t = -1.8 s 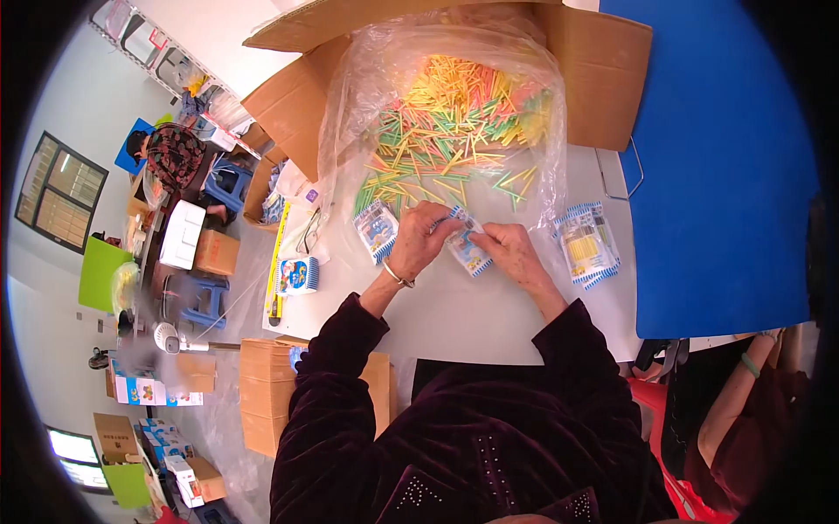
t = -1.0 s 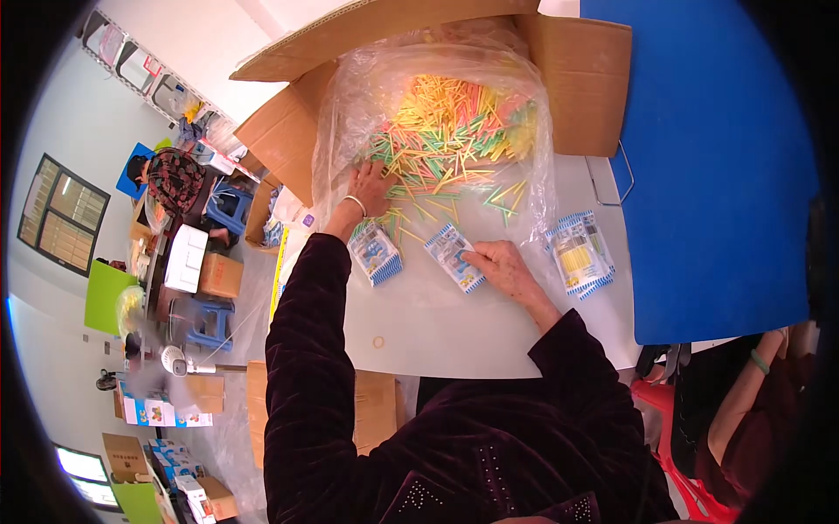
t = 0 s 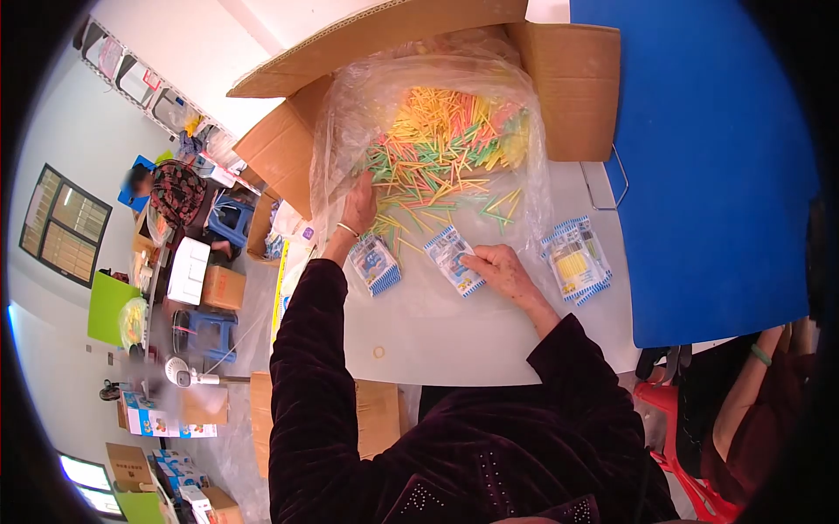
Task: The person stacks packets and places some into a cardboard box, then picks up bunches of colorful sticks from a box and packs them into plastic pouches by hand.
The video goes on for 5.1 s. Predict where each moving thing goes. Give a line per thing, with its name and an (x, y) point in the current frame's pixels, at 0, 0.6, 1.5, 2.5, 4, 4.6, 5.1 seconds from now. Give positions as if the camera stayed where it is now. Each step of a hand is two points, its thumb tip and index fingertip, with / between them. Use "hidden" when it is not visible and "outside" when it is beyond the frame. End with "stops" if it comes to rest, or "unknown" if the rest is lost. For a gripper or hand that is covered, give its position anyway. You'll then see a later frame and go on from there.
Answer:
clear pouch with blue striped edges: (455, 261) (482, 229) (487, 223) (464, 254) (464, 255) (474, 237) (474, 238)
bunch of green and pink sticks: (368, 187) (444, 222) hidden (429, 204) hidden hidden hidden
left hand: (372, 187)/(375, 176) (429, 200)/(437, 197) (465, 213)/(478, 217) (430, 193)/(448, 204) (455, 237)/(459, 218) (375, 201)/(380, 196) (390, 192)/(388, 174)
right hand: (464, 260)/(473, 270) (488, 232)/(480, 227) (495, 227)/(485, 221) (472, 255)/(466, 257) (469, 260)/(461, 257) (478, 242)/(471, 245) (479, 240)/(473, 247)

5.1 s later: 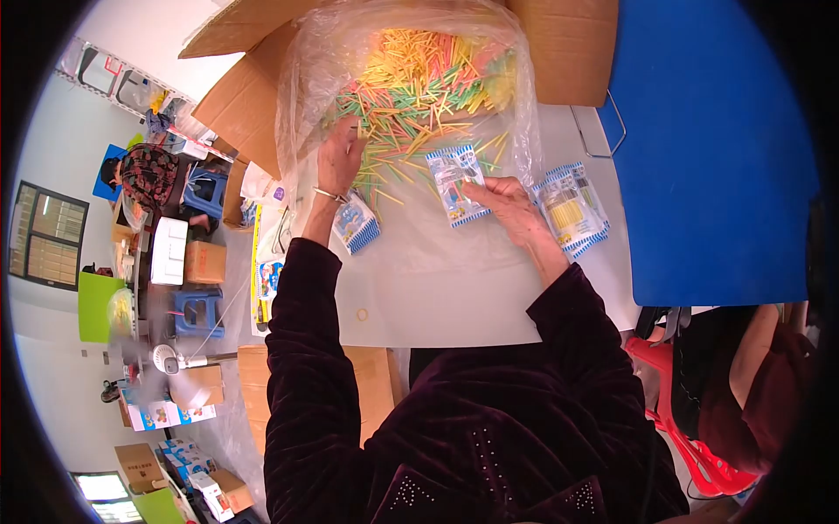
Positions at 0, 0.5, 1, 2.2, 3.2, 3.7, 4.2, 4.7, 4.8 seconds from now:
clear pouch with blue striped edges: (459, 185) (455, 190) (459, 195) (443, 187) (453, 194) (561, 208) (552, 213) stops
clear pouch with blue striped edges: (354, 220) (354, 220) (354, 220) (354, 220) (354, 220) (354, 220) (354, 217) (380, 200) (428, 210)
bunch of yellow and green sticks: (357, 135) (427, 132) hidden hidden hidden hidden hidden hidden hidden
left hand: (363, 141)/(361, 121) (431, 129)/(413, 92) (444, 161)/(445, 145) (442, 195)/(437, 169) (451, 192)/(449, 167) (464, 208)/(464, 182) (347, 210)/(334, 197) (373, 197)/(366, 186) (412, 206)/(407, 190)
right hand: (465, 186)/(458, 195) (461, 193)/(453, 195) (461, 198)/(453, 201) (458, 204)/(447, 196) (466, 208)/(459, 206) (565, 225)/(573, 205) (434, 239)/(437, 217) (428, 219)/(432, 198) (432, 215)/(436, 196)

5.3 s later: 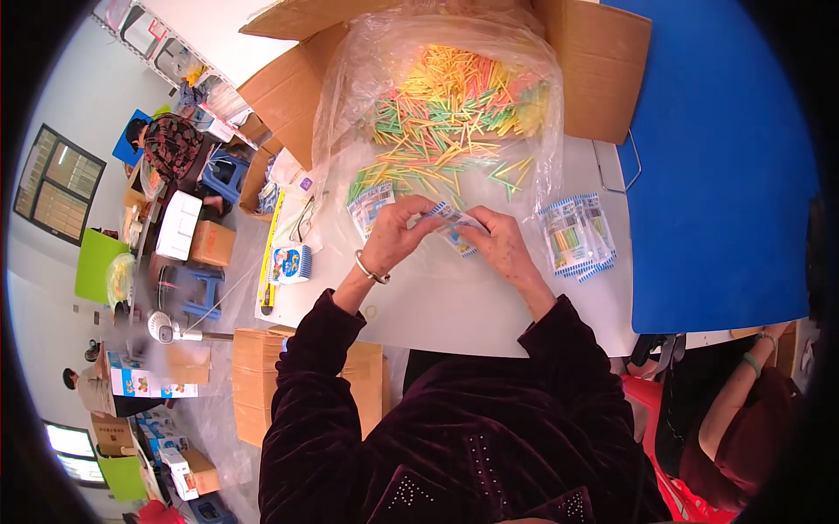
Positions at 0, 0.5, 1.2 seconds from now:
left hand: (440, 224)/(441, 215) (416, 187)/(417, 171) (394, 184)/(410, 153)
right hand: (460, 231)/(462, 224) (462, 233)/(474, 240) (459, 241)/(473, 246)

